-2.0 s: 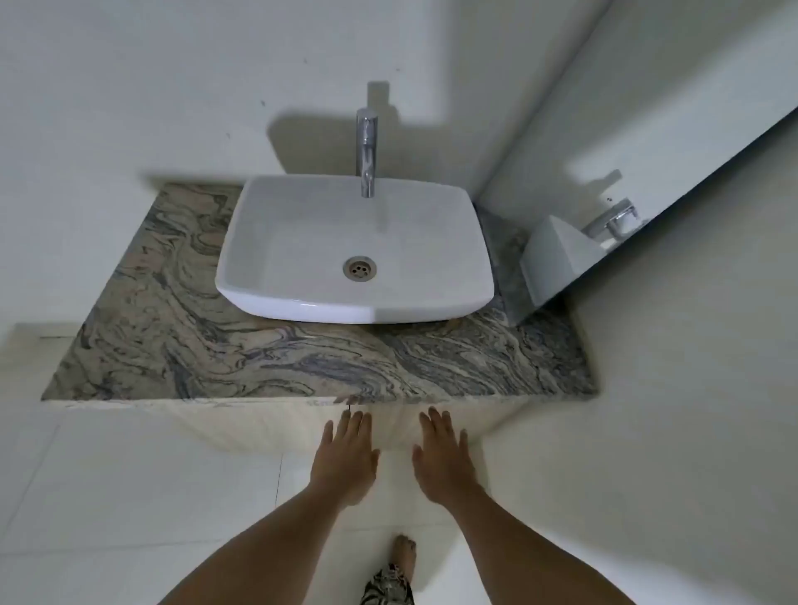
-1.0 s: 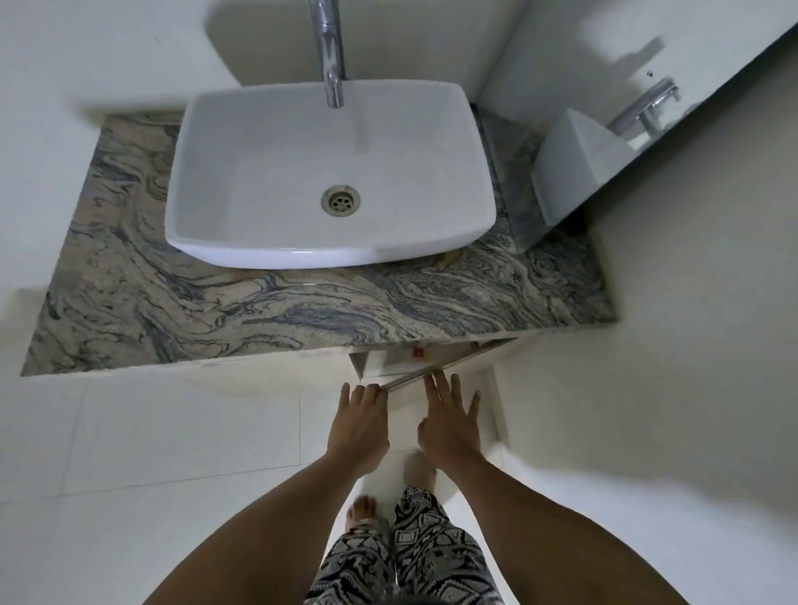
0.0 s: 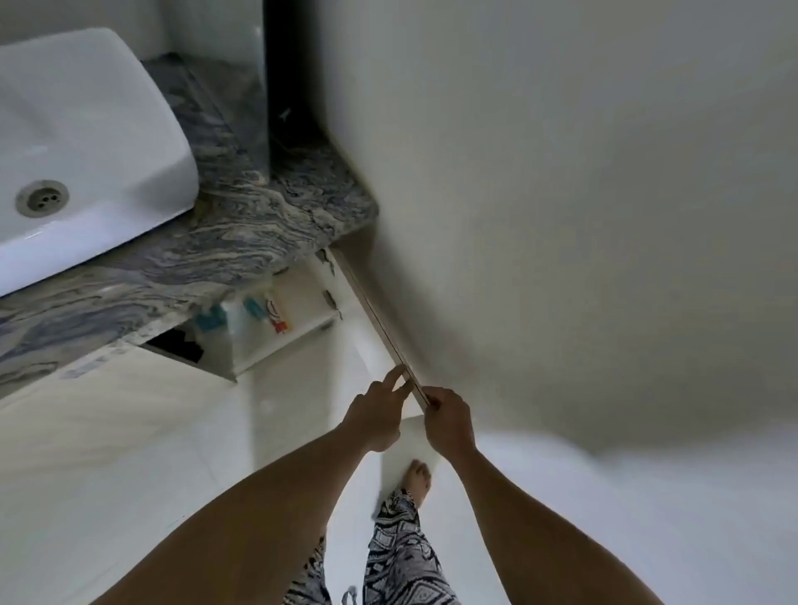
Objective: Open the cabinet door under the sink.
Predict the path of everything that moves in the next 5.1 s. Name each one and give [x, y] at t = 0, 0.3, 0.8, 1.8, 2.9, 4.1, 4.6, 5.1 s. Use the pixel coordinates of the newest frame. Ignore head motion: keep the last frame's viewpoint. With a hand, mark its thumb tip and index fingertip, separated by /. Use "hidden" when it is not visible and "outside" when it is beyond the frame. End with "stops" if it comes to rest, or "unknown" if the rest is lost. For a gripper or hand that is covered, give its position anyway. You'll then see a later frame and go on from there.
light wood cabinet door: [374, 343] [392, 326] [379, 326] [296, 351] stops
light wood cabinet door: [100, 409] [100, 409] [100, 409] [109, 421] [119, 444] [43, 518] [23, 530] [123, 489]
left hand: [384, 418]/[411, 374] [418, 396]/[440, 350] [372, 387]/[358, 346] [95, 420]/[46, 388] [124, 486]/[77, 464] outside outside outside
right hand: [436, 406]/[415, 392] [471, 384]/[451, 367] [424, 349]/[406, 333] [134, 394]/[124, 351] [151, 428]/[143, 443] outside outside [15, 543]/outside

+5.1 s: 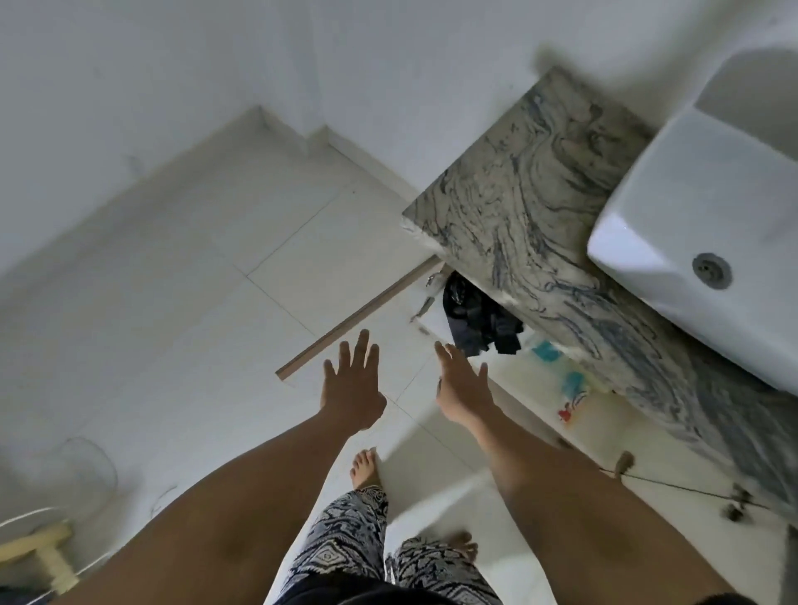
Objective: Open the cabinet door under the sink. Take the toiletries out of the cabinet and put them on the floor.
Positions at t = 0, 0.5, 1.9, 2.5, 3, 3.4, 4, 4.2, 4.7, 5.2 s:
clear plastic tray: hidden hidden [540, 403] [528, 408] [505, 454] [485, 456] [484, 467] stops
yellow toothbrush: hidden hidden [581, 407] [581, 407] [581, 407] [581, 407] [581, 407] [581, 407] [581, 407] [585, 427]
left hand: [380, 390]/[373, 342] [521, 473]/[526, 417] [525, 399]/[525, 376] [520, 394]/[515, 369] [489, 433]/[487, 436] [468, 439]/[471, 429] [521, 428]/[521, 416] [560, 426]/[561, 414] [560, 424]/[566, 415] [558, 430]/[555, 409]
right hand: [448, 378]/[442, 338] [591, 499]/[604, 459] [551, 425]/[557, 421] [549, 415]/[564, 412] [527, 447]/[533, 444] [501, 451]/[506, 444] [549, 443]/[551, 437] [577, 426]/[581, 418] [571, 414]/[575, 408] [583, 436]/[589, 432]

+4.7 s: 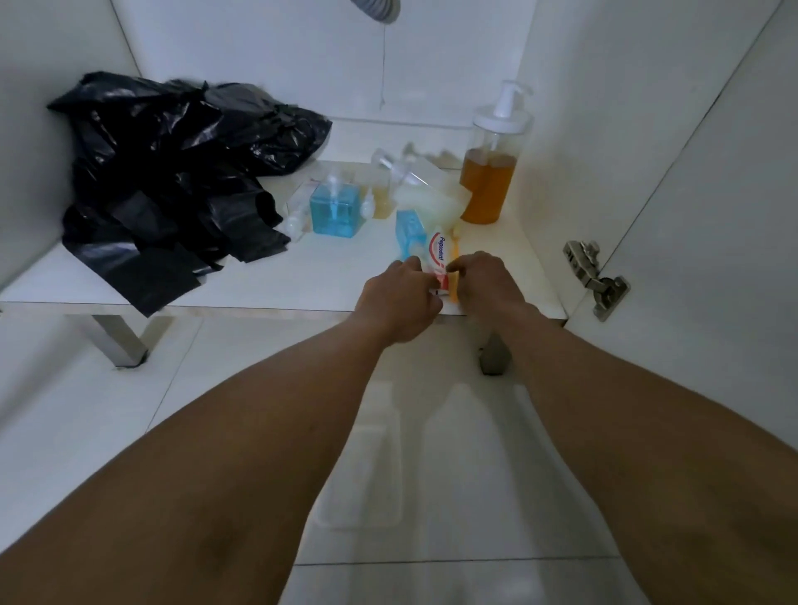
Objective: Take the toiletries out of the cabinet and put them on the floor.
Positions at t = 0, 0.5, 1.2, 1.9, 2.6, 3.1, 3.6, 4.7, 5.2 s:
red and white toothpaste tube: [438, 261] [437, 278] [404, 317] [344, 452] [341, 481] [339, 484] [333, 488] [332, 473] [332, 473]
yellow toothbrush: [454, 264] [484, 278] [459, 297] [373, 431] [366, 465] [363, 465] stops
left hand: [439, 286]/[438, 273] [446, 303]/[414, 276] [411, 345]/[397, 325] [352, 447]/[341, 430] [341, 467]/[328, 451] [342, 469]/[331, 463] [336, 477]/[329, 460] [322, 467]/[302, 456] [350, 252]/[330, 235]
right hand: [449, 277]/[447, 266] [491, 287]/[495, 274] [468, 326]/[469, 324] [370, 469]/[370, 459] [369, 501]/[374, 477] [368, 514]/[373, 477] [354, 492]/[369, 475] [408, 462]/[410, 440] [411, 250]/[425, 234]

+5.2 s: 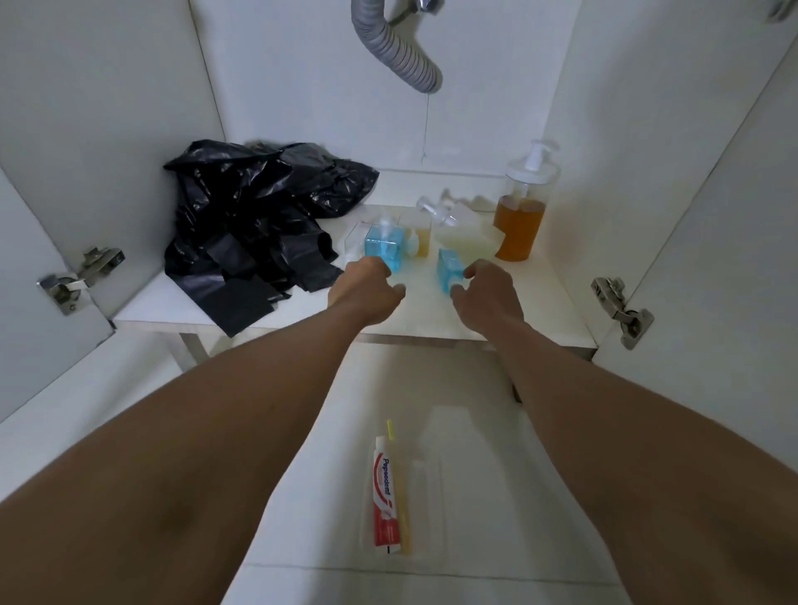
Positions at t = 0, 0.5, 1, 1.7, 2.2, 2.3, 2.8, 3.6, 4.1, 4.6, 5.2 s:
small clear pump bottle: [354, 241] [355, 248] [351, 234] [485, 414] [485, 465] [485, 468] [494, 463] stops
slim blue pump bottle: [450, 269] [449, 268] [451, 277] [534, 430] [536, 467] stops
square blue pump bottle: [384, 247] [384, 247] [384, 247] [384, 247] [384, 247] [384, 247] [384, 247] [384, 247] [384, 245] [379, 262] [377, 281]
yellow soap pump bottle: [418, 238] [418, 238] [418, 238] [418, 238] [418, 238] [418, 238] [418, 238] [418, 238] [414, 245] [414, 260] [421, 265]
left hand: [402, 284]/[384, 270] [360, 264]/[345, 250] [343, 238]/[331, 226] [511, 385]/[500, 358] [509, 439]/[496, 417] [510, 444]/[497, 421] [509, 412]/[492, 382] [392, 292]/[366, 266] [403, 259]/[362, 237] [396, 285]/[359, 260] [385, 302]/[356, 277]
right hand: [454, 283]/[466, 270] [440, 276]/[465, 272] [461, 277]/[477, 270] [535, 406]/[542, 392] [544, 444]/[550, 435] [547, 446]/[549, 436] [542, 419]/[546, 407] [417, 289]/[421, 273] [412, 258]/[411, 235] [412, 266]/[422, 260] [431, 251]/[438, 242]

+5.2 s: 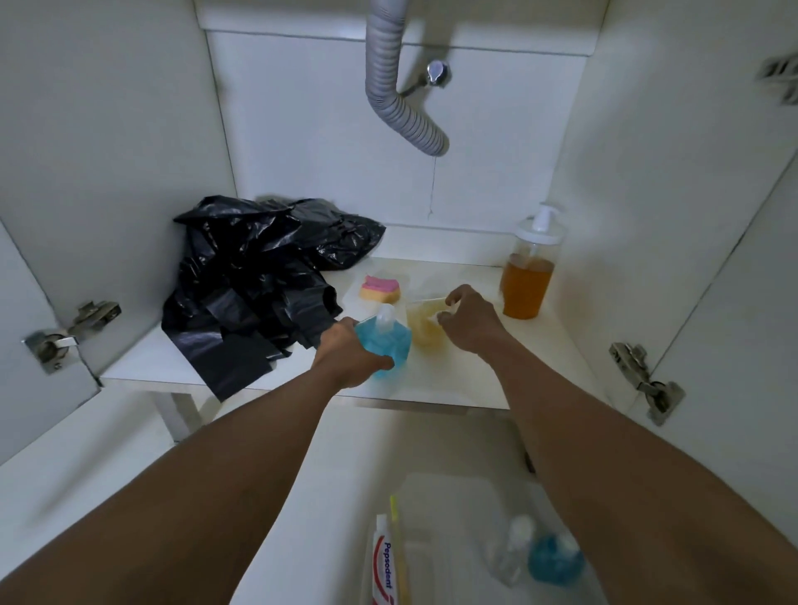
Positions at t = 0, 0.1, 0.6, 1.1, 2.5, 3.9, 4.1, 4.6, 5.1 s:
square blue pump bottle: [383, 342] [392, 339] [456, 427] [459, 476] [478, 506] [472, 511] stops
yellow soap pump bottle: [429, 324] [437, 331] [526, 435] [513, 473] [532, 512] stops
large white pump bottle: [480, 287] [480, 287] [480, 287] [480, 287] [480, 287] [480, 287] [480, 287] [480, 287] [453, 318]
left hand: [391, 364]/[361, 335] [400, 363]/[368, 333] [456, 453]/[430, 411] [476, 506]/[437, 464] [484, 529]/[453, 482] [402, 353]/[383, 328] [393, 331]/[379, 303] [382, 316]/[386, 268] [377, 306]/[378, 285]
right hand: [440, 310]/[447, 301] [446, 309]/[453, 303] [518, 382]/[539, 392] [518, 456]/[522, 445] [546, 497]/[546, 481] [447, 347]/[458, 323] [455, 335]/[472, 291] [444, 327]/[466, 279] [468, 328]/[465, 294]

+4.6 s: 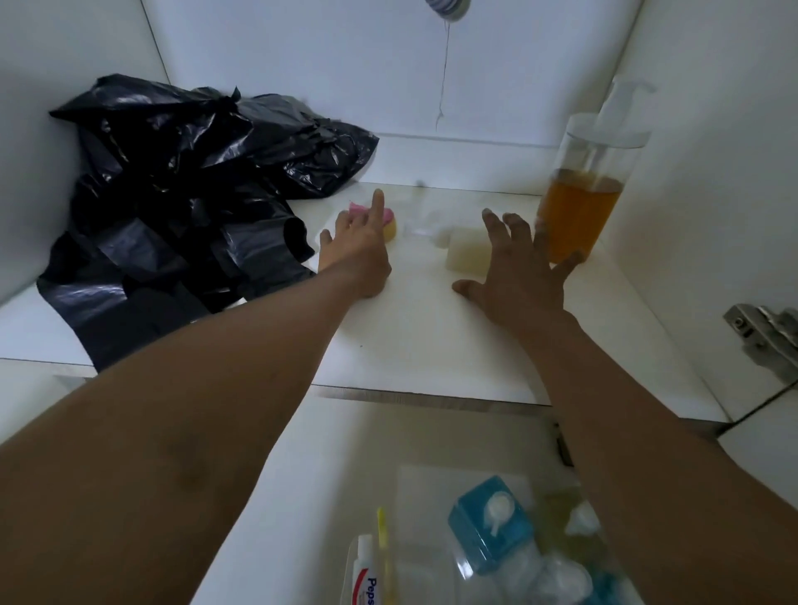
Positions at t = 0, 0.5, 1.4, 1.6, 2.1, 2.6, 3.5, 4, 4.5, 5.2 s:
pink and yellow sponge: [374, 221] [363, 220] [433, 350] [473, 534] outside outside outside outside hidden hidden
large white pump bottle: [474, 248] [471, 265] [563, 353] [595, 519] outside outside outside outside hidden hidden
left hand: [369, 261]/[374, 191] [361, 247]/[363, 217] [421, 340]/[407, 311] [468, 502]/[456, 477] outside outside [584, 513]/[539, 458] [564, 327]/[527, 290] [549, 288]/[523, 246] [568, 266]/[522, 195]
right hand: [457, 277]/[491, 205] [492, 279]/[490, 229] [536, 384]/[565, 253] outside/[592, 423] outside outside [728, 533]/[685, 481] [624, 326]/[628, 280] [579, 274]/[615, 258] [560, 215]/[599, 214]

